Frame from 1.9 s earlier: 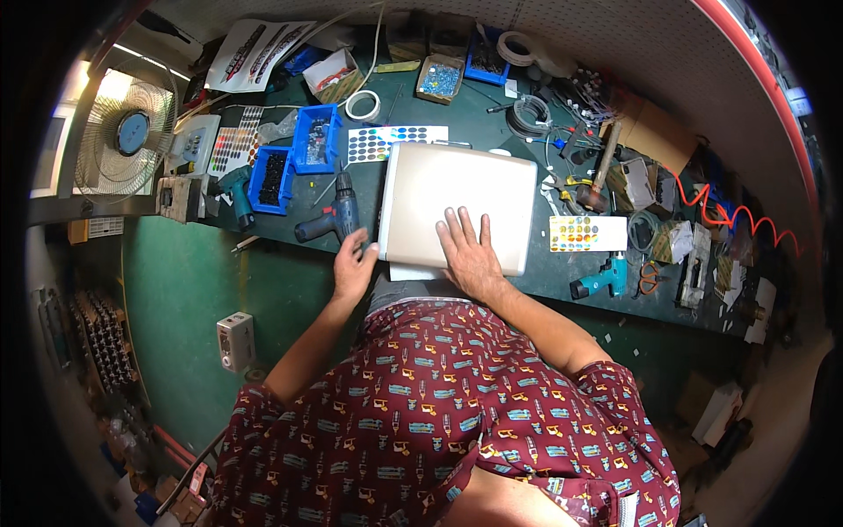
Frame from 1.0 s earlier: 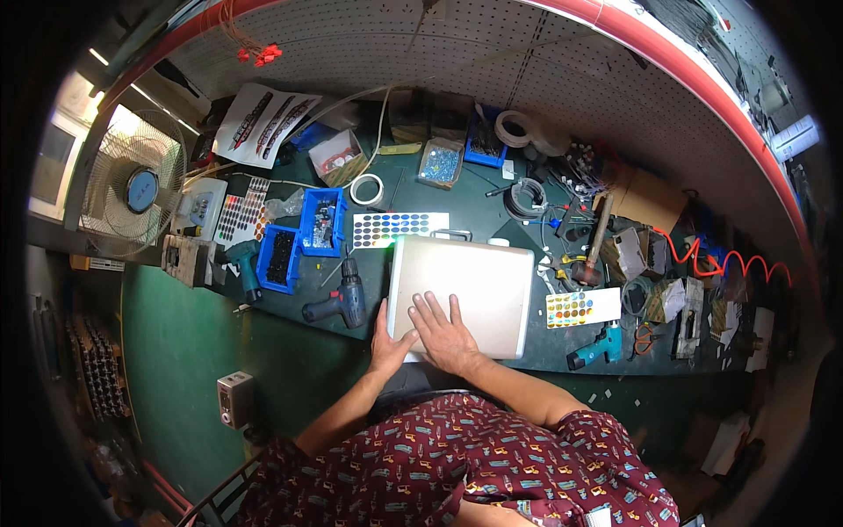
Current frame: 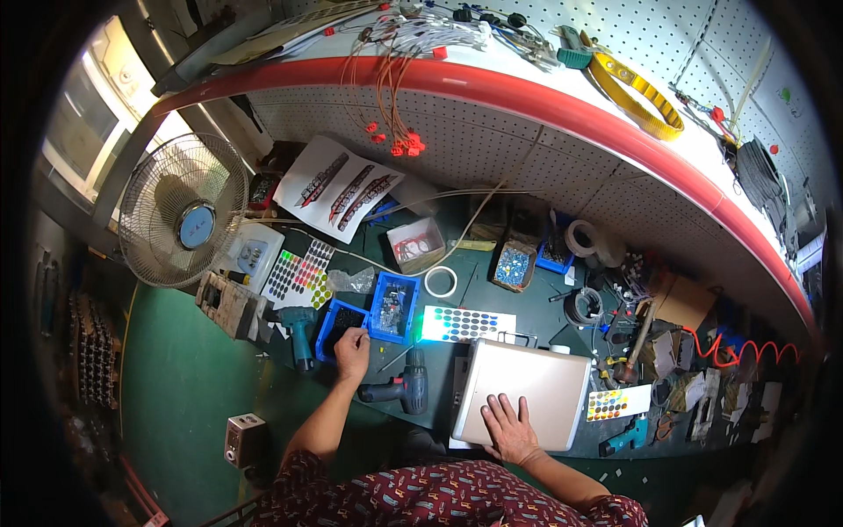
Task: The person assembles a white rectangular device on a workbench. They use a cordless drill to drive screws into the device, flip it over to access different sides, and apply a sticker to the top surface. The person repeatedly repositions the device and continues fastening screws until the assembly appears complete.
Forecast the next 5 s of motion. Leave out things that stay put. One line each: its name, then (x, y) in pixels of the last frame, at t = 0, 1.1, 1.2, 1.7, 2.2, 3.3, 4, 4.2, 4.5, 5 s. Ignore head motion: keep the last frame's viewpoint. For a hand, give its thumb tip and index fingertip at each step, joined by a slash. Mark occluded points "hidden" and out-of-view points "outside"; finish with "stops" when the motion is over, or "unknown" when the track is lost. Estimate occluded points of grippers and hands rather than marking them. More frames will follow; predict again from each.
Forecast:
dark blue cordless drill: (414, 385) (414, 385) (414, 385) (414, 385) (416, 380) (396, 421) (408, 428) stops
left hand: (365, 335)/(365, 332) (509, 268)/(513, 264) (513, 263)/(515, 261) (461, 375)/(462, 372) (422, 404)/(424, 385) (411, 439)/(407, 426) (419, 450)/(419, 434) (419, 450)/(419, 435) (419, 451)/(419, 434) (422, 446)/(425, 430)
right hand: (487, 444)/(485, 406) (481, 452)/(476, 412) (479, 454)/(476, 412) (479, 438)/(486, 402) (479, 429)/(468, 427) (489, 416)/(483, 416) (495, 416)/(488, 414) stops

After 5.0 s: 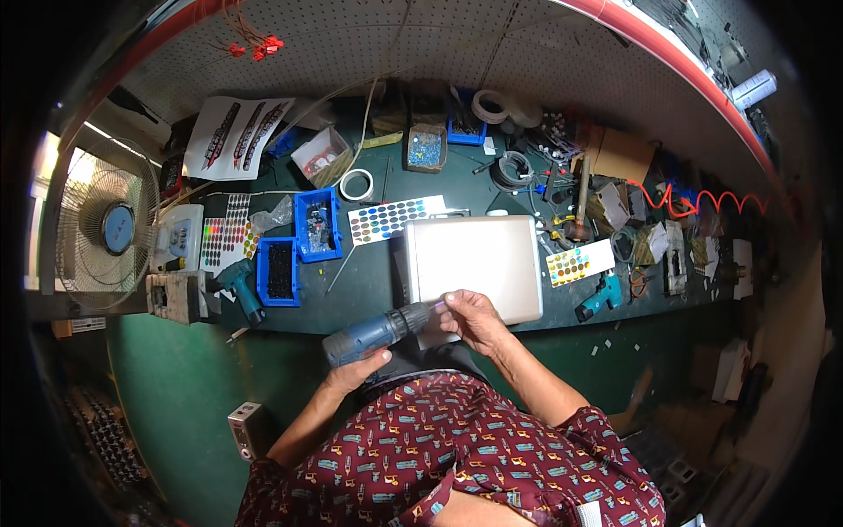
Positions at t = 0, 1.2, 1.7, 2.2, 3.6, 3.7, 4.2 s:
dark blue cordless drill: (371, 336) (346, 300) (341, 297) (346, 298) (339, 301) (339, 299) (317, 320)
small metal screw: (445, 304) (375, 246) (355, 244) (365, 245) hidden hidden hidden
left hand: (387, 355)/(384, 337) (363, 310)/(374, 303) (354, 295)/(364, 292) (368, 323)/(350, 314) (360, 304)/(357, 311) (358, 304)/(356, 311) (349, 327)/(342, 314)
right hand: (449, 297)/(445, 300) (433, 340)/(424, 292) (436, 337)/(424, 291) (437, 337)/(424, 290) (422, 337)/(419, 289) stops

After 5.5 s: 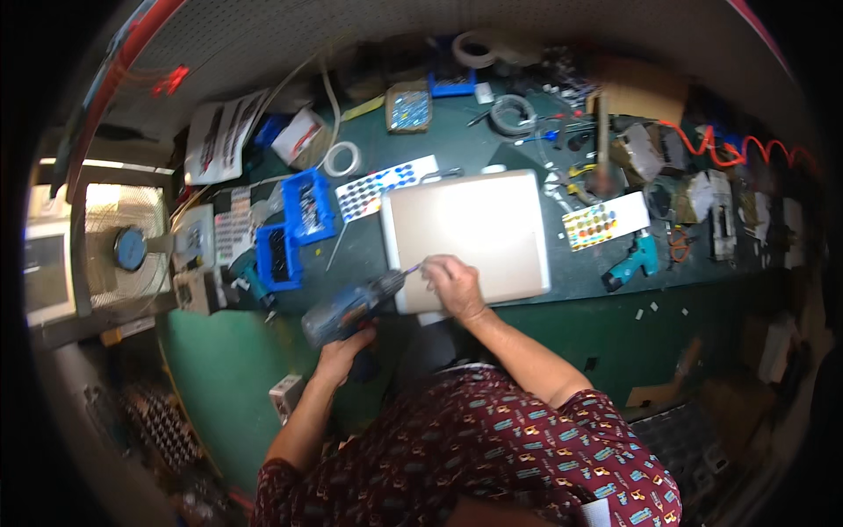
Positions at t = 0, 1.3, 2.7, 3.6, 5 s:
dark blue cordless drill: (348, 310) (350, 301) (343, 298) (337, 295) (346, 266)
small metal screw: (423, 263) (426, 265) (421, 277) (416, 279) (399, 253)
left hand: (371, 331)/(369, 317) (368, 325)/(372, 318) (359, 326)/(360, 309) (351, 327)/(351, 306) (350, 294)/(349, 272)
right hand: (429, 270)/(427, 263) (432, 267)/(427, 256) (427, 275)/(420, 266) (423, 280)/(416, 271) (417, 266)/(404, 250)

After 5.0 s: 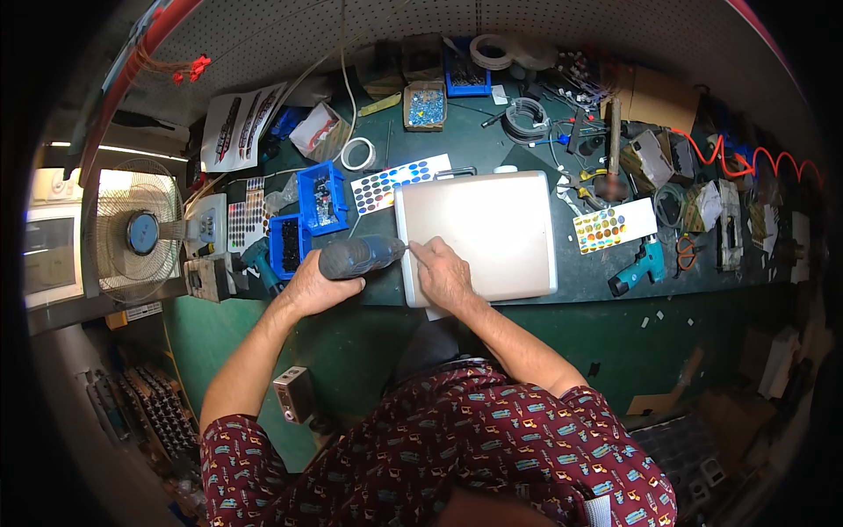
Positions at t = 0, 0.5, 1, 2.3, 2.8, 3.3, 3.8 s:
dark blue cordless drill: (357, 257) (368, 248) (367, 242) (379, 238) (363, 254) (438, 270) (454, 279)
left hand: (360, 285)/(360, 263) (361, 277)/(369, 253) (367, 272)/(383, 249) (377, 275)/(385, 245) (373, 286)/(377, 254) (452, 309)/(452, 285) (465, 308)/(456, 296)
right hand: (427, 261)/(414, 244) (421, 277)/(413, 265) (415, 283)/(409, 275) (377, 301)/(376, 296) (419, 287)/(412, 282) (523, 255)/(516, 254) (531, 254)/(523, 253)

